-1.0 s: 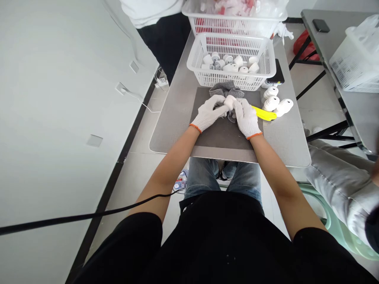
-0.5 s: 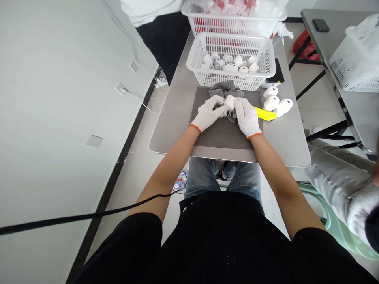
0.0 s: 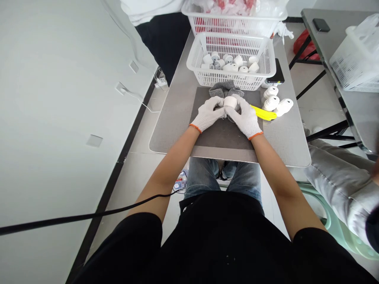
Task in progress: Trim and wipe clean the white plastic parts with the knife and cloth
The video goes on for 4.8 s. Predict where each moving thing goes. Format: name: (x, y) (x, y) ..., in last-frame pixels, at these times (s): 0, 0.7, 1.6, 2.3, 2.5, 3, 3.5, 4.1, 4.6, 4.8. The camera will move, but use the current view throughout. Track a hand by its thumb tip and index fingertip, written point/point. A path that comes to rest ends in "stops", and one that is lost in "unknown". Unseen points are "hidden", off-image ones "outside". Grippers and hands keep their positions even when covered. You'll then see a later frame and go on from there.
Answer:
left hand: (226, 109)/(220, 109) (229, 117)/(229, 107) (227, 103)/(225, 94) (231, 112)/(228, 94) (229, 109)/(227, 92) (225, 105)/(225, 92) (228, 112)/(226, 91) (230, 116)/(227, 95) (229, 113)/(228, 95) (229, 112)/(228, 94)
right hand: (224, 109)/(231, 96) (227, 105)/(238, 107) (224, 107)/(236, 109) unknown

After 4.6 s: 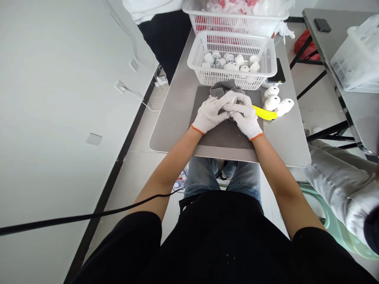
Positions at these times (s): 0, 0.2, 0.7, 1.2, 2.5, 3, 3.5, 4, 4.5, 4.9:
yellow and black utility knife: (264, 114) (264, 114) (264, 114) (264, 114) (264, 114) (264, 114) (264, 114) (257, 103) (254, 113) (251, 121)
left hand: (230, 113)/(229, 94) (230, 112)/(229, 93) (230, 109)/(227, 94) (224, 106)/(226, 102) (227, 109)/(227, 104) (228, 110)/(229, 104) (231, 113)/(230, 108) (235, 99)/(239, 99) unknown
right hand: (226, 110)/(223, 107) (228, 110)/(223, 107) (228, 109)/(229, 98) (222, 114)/(229, 95) (232, 103)/(233, 92) (236, 100)/(232, 94) (242, 92)/(232, 103) (254, 98)/(246, 103) unknown

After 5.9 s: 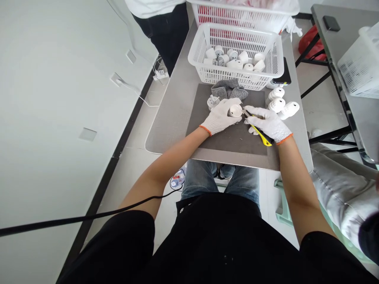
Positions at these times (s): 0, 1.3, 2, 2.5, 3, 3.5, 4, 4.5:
yellow and black utility knife: (259, 130) (254, 117) (258, 121) (255, 121) (255, 120) stops
left hand: (235, 119)/(238, 102) (233, 115)/(238, 99) (233, 115)/(238, 98) (234, 115)/(238, 99) (234, 117)/(238, 99) (240, 118)/(241, 95) (240, 117)/(239, 97) (243, 106)/(243, 94)
right hand: (243, 121)/(241, 110) (250, 124)/(250, 111) (256, 125)/(255, 114) (253, 125)/(252, 114) (254, 125)/(252, 114) (254, 124)/(254, 113) (254, 123)/(255, 112) (252, 125)/(252, 114)

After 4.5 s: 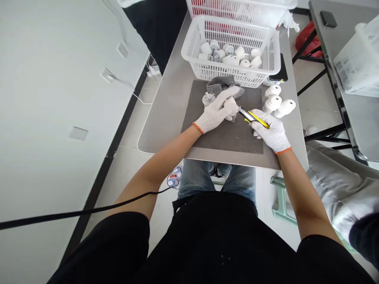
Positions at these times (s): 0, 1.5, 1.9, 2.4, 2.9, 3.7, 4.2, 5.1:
left hand: (239, 104)/(239, 91) (236, 121)/(241, 104) (236, 119)/(241, 104) (235, 123)/(243, 105) unknown

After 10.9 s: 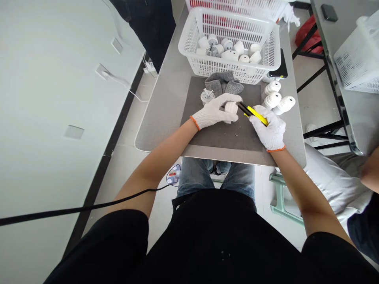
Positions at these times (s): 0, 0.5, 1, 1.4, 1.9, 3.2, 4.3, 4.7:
left hand: (236, 120)/(240, 101) (236, 113)/(239, 100) (238, 117)/(240, 102) (235, 115)/(238, 103) (235, 119)/(239, 101) (237, 110)/(238, 98) (231, 116)/(231, 100) (235, 117)/(240, 99)

